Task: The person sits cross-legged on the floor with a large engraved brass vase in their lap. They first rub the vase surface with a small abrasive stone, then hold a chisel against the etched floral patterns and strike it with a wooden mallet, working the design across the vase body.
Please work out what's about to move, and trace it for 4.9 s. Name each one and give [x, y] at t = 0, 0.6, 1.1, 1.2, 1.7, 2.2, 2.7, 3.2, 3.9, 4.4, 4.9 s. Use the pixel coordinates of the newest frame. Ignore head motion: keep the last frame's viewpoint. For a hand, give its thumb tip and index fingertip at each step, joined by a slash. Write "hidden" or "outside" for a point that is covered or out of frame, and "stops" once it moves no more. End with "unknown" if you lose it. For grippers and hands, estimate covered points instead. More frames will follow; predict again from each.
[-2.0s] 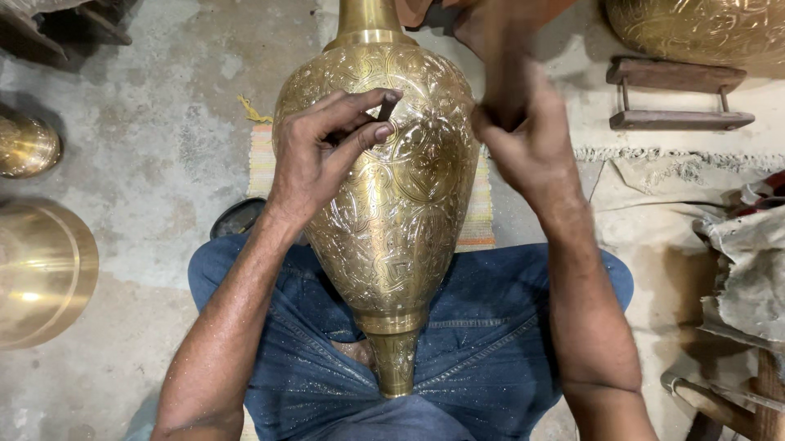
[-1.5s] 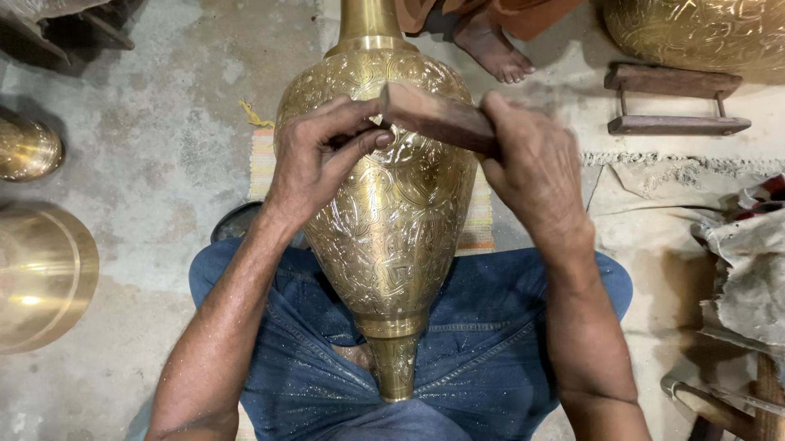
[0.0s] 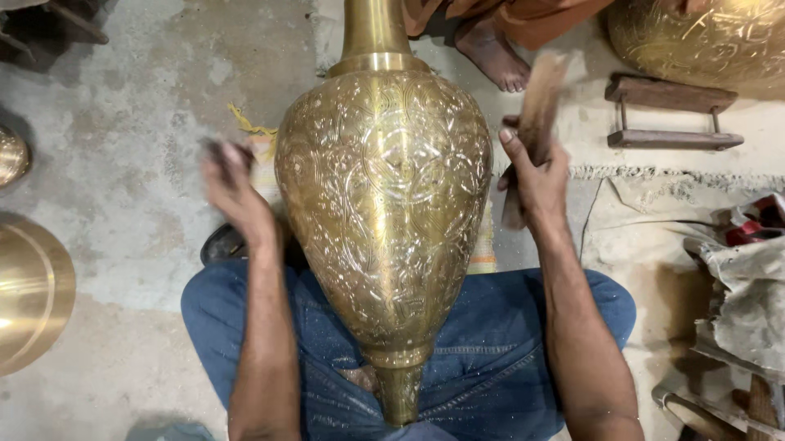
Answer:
small dark metal chisel: [217, 157] [265, 155] [425, 136] [423, 142] [407, 139] [408, 134] [405, 136] [409, 133] [410, 133] [408, 136] [416, 135]
wooden stick mallet: [532, 137] [500, 159] [489, 57] [477, 84] [482, 88] [497, 81] [487, 110] [484, 103] [473, 106] [478, 112] [473, 106]
left hand: [228, 134]/[216, 119] [269, 152]/[275, 142] [430, 158]/[424, 126] [424, 163]/[422, 133] [408, 162]/[398, 131] [410, 159]/[400, 130] [406, 160]/[395, 148] [410, 160]/[403, 130] [411, 159]/[403, 132] [409, 158]/[402, 148] [415, 162]/[412, 137]
right hand: [503, 131]/[507, 125] [486, 118]/[475, 131] [498, 83]/[512, 51] [481, 97]/[493, 57] [479, 109]/[488, 64] [501, 80]/[515, 58] [493, 108]/[494, 76] [485, 105]/[495, 85] [483, 106]/[481, 90] [487, 116]/[485, 85] [491, 105]/[488, 85]

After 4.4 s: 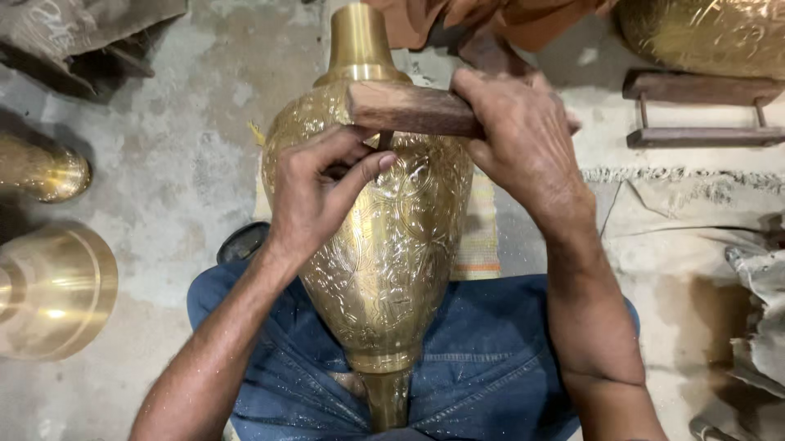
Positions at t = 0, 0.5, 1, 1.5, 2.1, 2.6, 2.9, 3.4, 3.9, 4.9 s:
small dark metal chisel: [385, 140] [389, 138] [392, 140] [305, 102] [378, 138] [379, 140] [378, 135] [380, 143] [381, 135] [382, 135]
wooden stick mallet: [456, 114] [453, 109] [453, 86] [460, 87] [476, 91] [470, 123] [465, 86] [467, 123] [537, 64] [498, 71]
left hand: [387, 161]/[380, 152] [389, 165]/[386, 141] [386, 167]/[382, 137] [323, 116]/[316, 92] [377, 162]/[372, 130] [380, 163]/[376, 133] [379, 160]/[376, 128] [380, 164]/[377, 141] [381, 163]/[378, 129] [377, 161]/[374, 129]
right hand: [468, 118]/[458, 87] [473, 107]/[465, 87] [457, 102]/[456, 84] [480, 115]/[484, 86] [477, 97]/[493, 72] [482, 126]/[479, 105] [467, 112]/[480, 86] [482, 114]/[483, 110] [482, 89]/[498, 88] [464, 107]/[483, 67]

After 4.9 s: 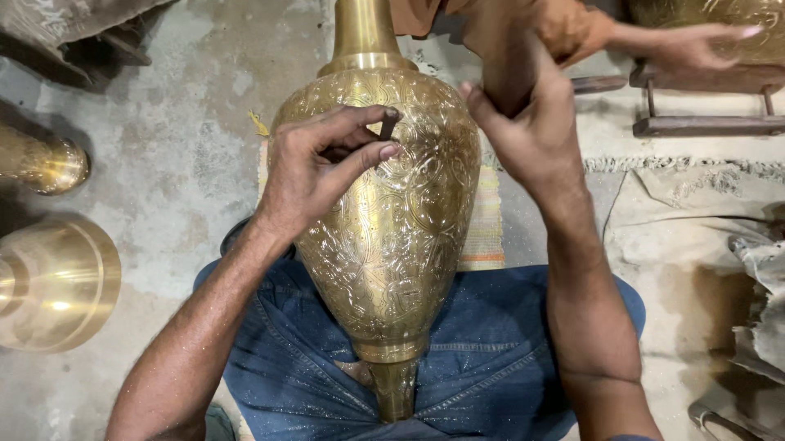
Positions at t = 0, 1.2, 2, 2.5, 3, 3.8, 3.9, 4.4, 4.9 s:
small dark metal chisel: [388, 125] [394, 126] [399, 126] [401, 126] [395, 136] [405, 127] [395, 128] [386, 114] [389, 117]
wooden stick mallet: [509, 59] [461, 109] [486, 68] [497, 77] [469, 120] [489, 97] [474, 114] [482, 99] [557, 81]
left hand: [383, 152]/[380, 119] [389, 158]/[395, 124] [388, 159]/[392, 125] [392, 157]/[401, 121] [392, 154]/[393, 136] [390, 158]/[401, 125] [391, 147]/[394, 125] [378, 138]/[386, 105] [380, 144]/[385, 107]
right hand: [472, 96]/[494, 54] [460, 122]/[469, 102] [459, 90]/[491, 79] [476, 117]/[476, 98] [473, 107]/[487, 107] [483, 136]/[476, 128] [503, 105]/[505, 113] [491, 112]/[505, 78] [512, 81]/[531, 75]

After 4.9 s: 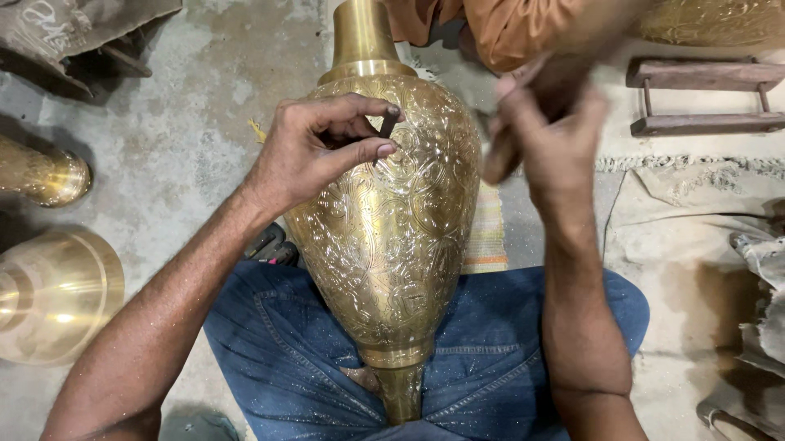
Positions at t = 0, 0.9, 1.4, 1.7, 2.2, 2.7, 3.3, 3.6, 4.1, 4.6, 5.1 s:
small dark metal chisel: [389, 123] [390, 123] [393, 120] [393, 119] [395, 119] [394, 125] [398, 119] [400, 121] [389, 129] [331, 119] [271, 109]
wooden stick mallet: [554, 83] [472, 113] [476, 93] [516, 67] [494, 75] [465, 118] [511, 71] [484, 95] [465, 118] [473, 103] [485, 110]
left hand: [381, 150]/[385, 113] [382, 148]/[385, 115] [385, 149]/[391, 115] [383, 146]/[392, 112] [385, 143]/[395, 110] [390, 150]/[394, 129] [386, 147]/[401, 115] [390, 149]/[405, 114] [385, 147]/[389, 131] [346, 111]/[349, 110] [298, 127]/[277, 99]
right hand: [510, 85]/[528, 79] [491, 110]/[500, 110] [490, 115]/[505, 94] [471, 110]/[488, 104] [478, 119]/[485, 115] [485, 116]/[491, 121] [474, 108]/[494, 99] [483, 129]/[478, 127] [492, 113]/[493, 107] [502, 113]/[510, 91] [501, 126]/[505, 106]

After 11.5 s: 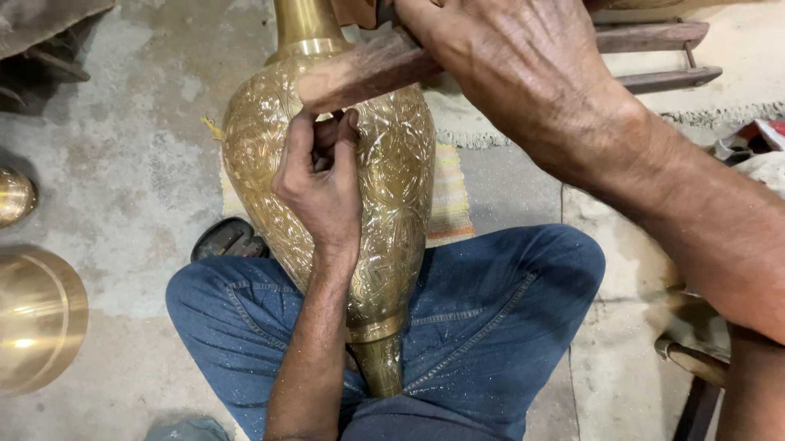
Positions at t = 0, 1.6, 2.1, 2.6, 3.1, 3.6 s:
wooden stick mallet: [399, 59] [403, 61] [395, 36] [406, 31] [427, 24] [392, 46]
right hand: [428, 59]/[413, 9] [442, 46]/[433, 30] [426, 50]/[435, 27] [445, 58]/[448, 38] [428, 40]/[442, 24] [441, 40]/[438, 23]

